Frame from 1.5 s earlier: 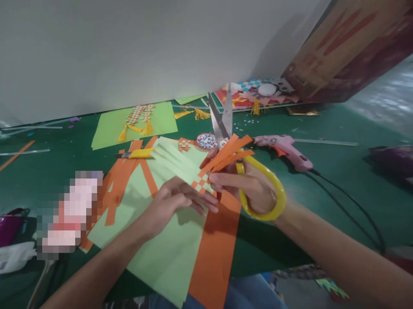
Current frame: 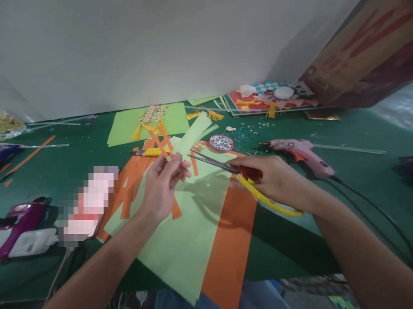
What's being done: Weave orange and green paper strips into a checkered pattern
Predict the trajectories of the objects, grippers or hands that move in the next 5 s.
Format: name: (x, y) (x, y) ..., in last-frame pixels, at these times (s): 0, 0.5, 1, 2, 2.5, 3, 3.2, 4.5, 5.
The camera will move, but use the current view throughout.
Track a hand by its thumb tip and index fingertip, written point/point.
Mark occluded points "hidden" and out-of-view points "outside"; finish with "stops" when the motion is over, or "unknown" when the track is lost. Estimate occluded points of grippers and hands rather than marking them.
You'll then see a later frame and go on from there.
left hand: (183, 153)/(179, 161) (187, 157)/(179, 160) (183, 159)/(179, 165) (188, 160)/(185, 166) (185, 158)/(185, 169) (184, 161)/(186, 171) (184, 157)/(186, 167) (183, 156)/(182, 166) (179, 152)/(176, 165)

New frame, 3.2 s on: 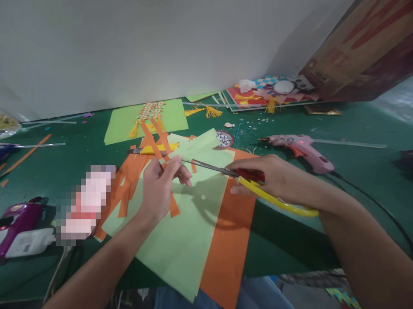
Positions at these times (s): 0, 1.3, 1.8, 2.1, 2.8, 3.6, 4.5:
woven orange and green paper strips: (172, 160) (169, 157) (166, 155) (173, 158) (175, 161) (190, 166) (194, 164)
left hand: (180, 155)/(182, 165) (179, 153)/(178, 164) (175, 149)/(172, 162) (183, 154)/(180, 171) (186, 156)/(188, 164) (197, 166)/(195, 179) (203, 165)/(206, 189)
right hand: (226, 188)/(223, 178) (225, 187)/(223, 176) (225, 184)/(225, 175) (223, 185)/(223, 174) (224, 189)/(222, 181) (226, 191)/(220, 186) (224, 194)/(222, 189)

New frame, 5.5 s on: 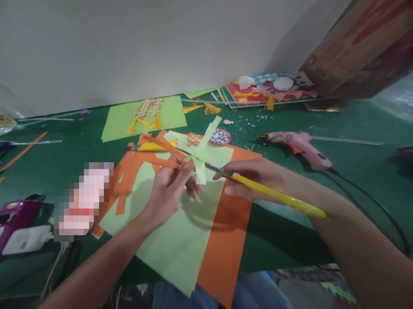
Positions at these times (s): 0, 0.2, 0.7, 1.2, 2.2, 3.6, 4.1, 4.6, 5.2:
yellow and red handled scissors: (243, 179) (241, 180) (241, 181) (240, 181) hidden (314, 198) (278, 195) (276, 195) (273, 194)
woven orange and green paper strips: (190, 160) (190, 163) (190, 163) (190, 164) (191, 165) (198, 168) (202, 172) stops
left hand: (196, 163)/(200, 185) (198, 161)/(201, 190) (198, 163)/(201, 194) (197, 165)/(198, 189) (200, 164)/(195, 179) (209, 174)/(202, 183) (214, 178)/(206, 185) stops

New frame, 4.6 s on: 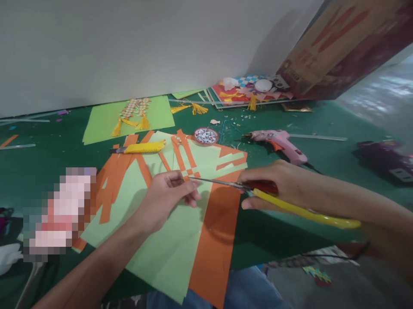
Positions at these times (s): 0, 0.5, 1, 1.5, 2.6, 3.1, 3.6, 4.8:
yellow and red handled scissors: (260, 193) (258, 192) (258, 192) (257, 191) (255, 192) (257, 162) (225, 158) (239, 147)
woven orange and green paper strips: (191, 174) (190, 174) (191, 173) (190, 172) (187, 171) (181, 165) (189, 170) (190, 168)
left hand: (201, 181)/(194, 187) (201, 182)/(196, 186) (201, 181)/(196, 187) (200, 178)/(196, 185) (199, 176)/(194, 183) (192, 170)/(180, 182) (198, 175)/(192, 189) (194, 168)/(194, 188)

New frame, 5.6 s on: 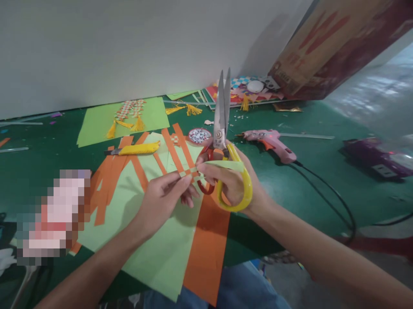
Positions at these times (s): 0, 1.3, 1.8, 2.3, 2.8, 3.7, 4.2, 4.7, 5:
yellow and red handled scissors: (222, 151) (221, 152) (227, 150) (217, 155) (218, 156) (260, 185) (250, 184) (247, 183) (246, 183)
woven orange and green paper strips: (190, 173) (180, 171) (183, 173) (185, 173) (183, 171) (176, 173) stops
left hand: (196, 175)/(194, 194) (191, 175)/(182, 185) (192, 179)/(184, 185) (191, 181)/(188, 183) (191, 175)/(186, 182) (187, 174)/(179, 188) stops
right hand: (197, 163)/(206, 145) (204, 166)/(210, 154) (212, 162)/(213, 147) (194, 175)/(201, 154) (196, 169)/(204, 155) (238, 197)/(241, 191) (229, 196)/(233, 189) (226, 194)/(228, 187) (225, 195)/(231, 187)

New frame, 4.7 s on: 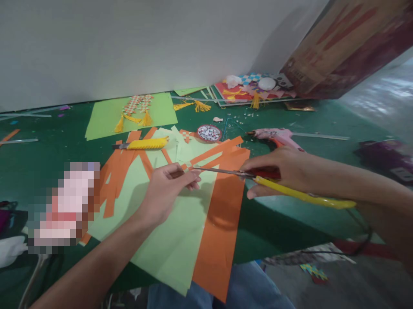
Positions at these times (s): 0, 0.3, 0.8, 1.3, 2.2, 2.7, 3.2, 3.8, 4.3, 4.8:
yellow and red handled scissors: (262, 179) (261, 179) (260, 179) (259, 178) (233, 157) (241, 154) (288, 202) (248, 195) (244, 195) (241, 194)
woven orange and green paper strips: (188, 167) (187, 166) (188, 166) (188, 166) (199, 170) (193, 168) (190, 166) stops
left hand: (200, 170)/(192, 180) (201, 168)/(192, 180) (200, 168)/(192, 181) (200, 168)/(194, 177) (207, 173)/(194, 171) (201, 166)/(192, 179) (195, 162)/(193, 174) (196, 165)/(194, 177) (197, 166)/(191, 180) (193, 165)/(188, 179)
right hand: (240, 190)/(240, 183) (239, 190)/(243, 183) (240, 193)/(245, 185) (244, 195)/(245, 184) (204, 167)/(214, 161) (216, 169)/(223, 160) (258, 203)/(274, 205) (221, 198)/(238, 201) (218, 197)/(237, 203) (214, 196)/(246, 202)

